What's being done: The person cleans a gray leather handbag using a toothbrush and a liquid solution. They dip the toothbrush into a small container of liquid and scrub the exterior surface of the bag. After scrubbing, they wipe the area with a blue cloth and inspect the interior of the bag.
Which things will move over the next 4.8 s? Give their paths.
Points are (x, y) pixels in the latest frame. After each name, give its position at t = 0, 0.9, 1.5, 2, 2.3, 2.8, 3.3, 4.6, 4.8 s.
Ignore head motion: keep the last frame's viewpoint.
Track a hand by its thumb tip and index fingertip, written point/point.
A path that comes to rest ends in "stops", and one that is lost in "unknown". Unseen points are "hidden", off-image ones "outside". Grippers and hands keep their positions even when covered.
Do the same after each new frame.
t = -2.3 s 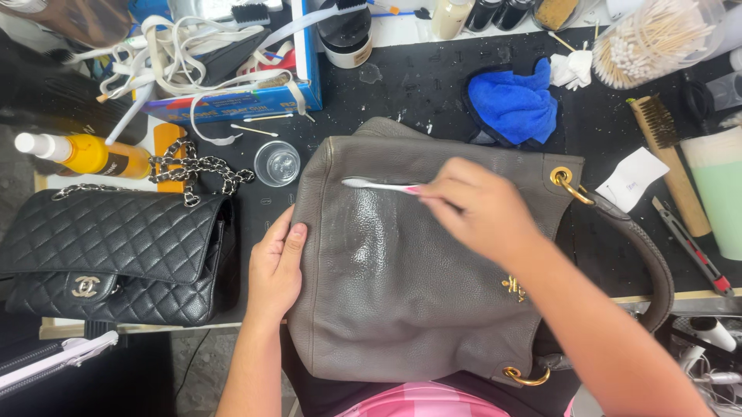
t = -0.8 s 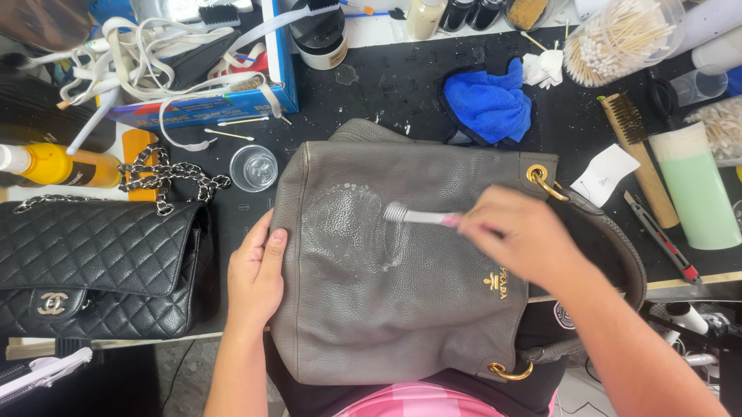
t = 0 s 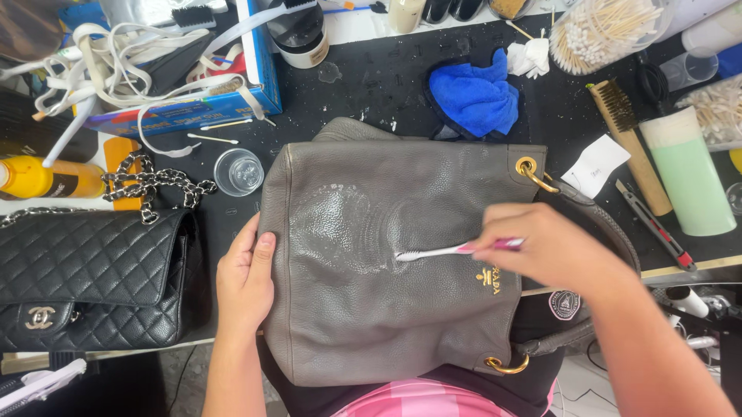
gray leather handbag: (394, 261) (395, 263) (401, 257) (401, 257) (401, 257) (398, 260) (405, 248) (398, 252) (398, 253)
pink and white toothbrush: (460, 249) (471, 184) (565, 138) (580, 138) stops
small clear plastic cup: (239, 173) (239, 173) (242, 170) (369, 57) (367, 27) stops
blue cloth: (474, 98) (474, 98) (474, 98) (471, 89) (518, 69) (385, 211) (332, 204) (413, 203) (361, 229)
left hand: (270, 234)/(270, 212) (266, 231)/(263, 214) (259, 187)/(209, 139) (375, 88)/(364, 12) (361, 60)/outside (282, 153)/(283, 136) (281, 156)/(289, 165) stops
right hand: (478, 254)/(472, 245) (492, 197)/(489, 184) (597, 147)/(597, 135) (463, 129)/(460, 70) (504, 99)/(520, 52) (385, 261)/(362, 207) (300, 258)/(300, 191) (434, 234)/(400, 201) (381, 272)/(350, 233)

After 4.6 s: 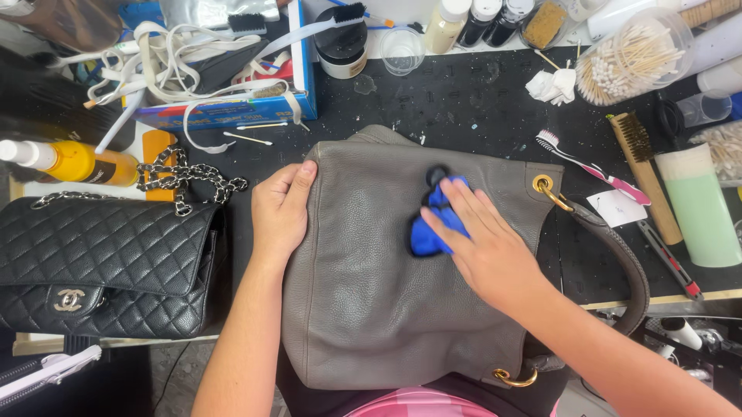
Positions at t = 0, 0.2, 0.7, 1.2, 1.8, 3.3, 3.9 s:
blue cloth: (438, 218) (384, 239) (426, 216) (515, 269) (467, 244) (538, 266) (629, 175)
left hand: (312, 165)/(317, 170) (313, 165)/(318, 168) (320, 162)/(321, 168) (319, 164)/(321, 170) (317, 163)/(318, 165) (495, 295)/(500, 225) (550, 259)/(539, 220)
right hand: (456, 249)/(426, 214) (402, 282)/(376, 242) (431, 273)/(422, 232) (514, 305)/(520, 281) (470, 293)/(461, 268) (544, 305)/(548, 281) (646, 200)/(696, 166)

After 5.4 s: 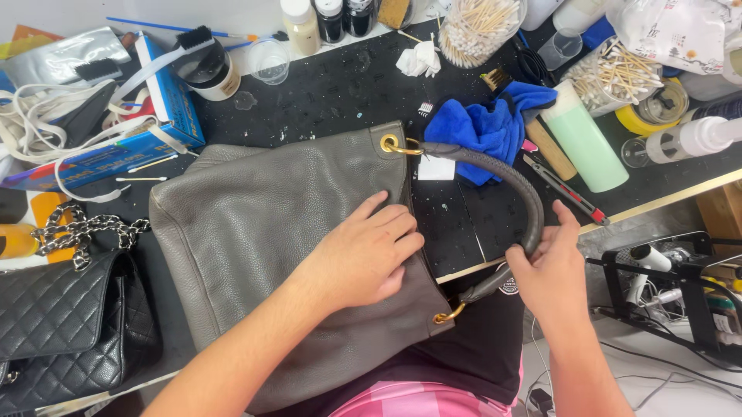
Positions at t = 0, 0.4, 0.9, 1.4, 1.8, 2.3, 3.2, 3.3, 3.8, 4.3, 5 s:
gray leather handbag: (301, 257) (303, 261) (306, 260) (314, 270) (312, 267) (307, 258) (306, 256) (300, 256) (306, 252) (315, 266) (311, 267)
left hand: (398, 272)/(415, 242) (386, 261)/(395, 250) (366, 272)/(362, 264) (234, 326)/(231, 309) (215, 323)/(218, 310) (236, 347)/(261, 311) (300, 315)/(300, 302) (298, 315)/(298, 303) (408, 347)/(399, 341) (378, 304)/(378, 295) (266, 243)/(298, 207)
right hand: (516, 252)/(560, 212) (472, 268)/(449, 243) (411, 248)/(428, 259) (456, 231)/(476, 247) (441, 230)/(464, 233) (427, 222)/(415, 200) (431, 244)/(423, 208) (425, 243)/(425, 208) (380, 290)/(367, 291) (383, 319)/(364, 319) (373, 296)/(354, 285)

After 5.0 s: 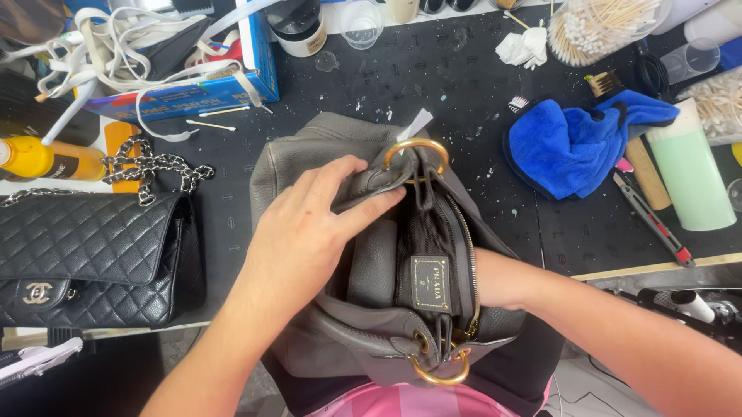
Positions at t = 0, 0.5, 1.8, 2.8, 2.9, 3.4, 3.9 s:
gray leather handbag: (380, 253) (393, 267) (392, 312) (384, 251) (389, 246) (412, 245) (380, 241)
left hand: (350, 220)/(395, 190) (384, 251)/(458, 204) outside (331, 239)/(334, 177) (342, 237)/(342, 175) (374, 252)/(392, 193) (285, 208)/(296, 167)
right hand: (430, 293)/(410, 278) (431, 257)/(416, 241) (394, 320)/(373, 279) (419, 241)/(427, 212) (420, 240)/(446, 219) (463, 269)/(433, 209) (461, 212)/(487, 145)

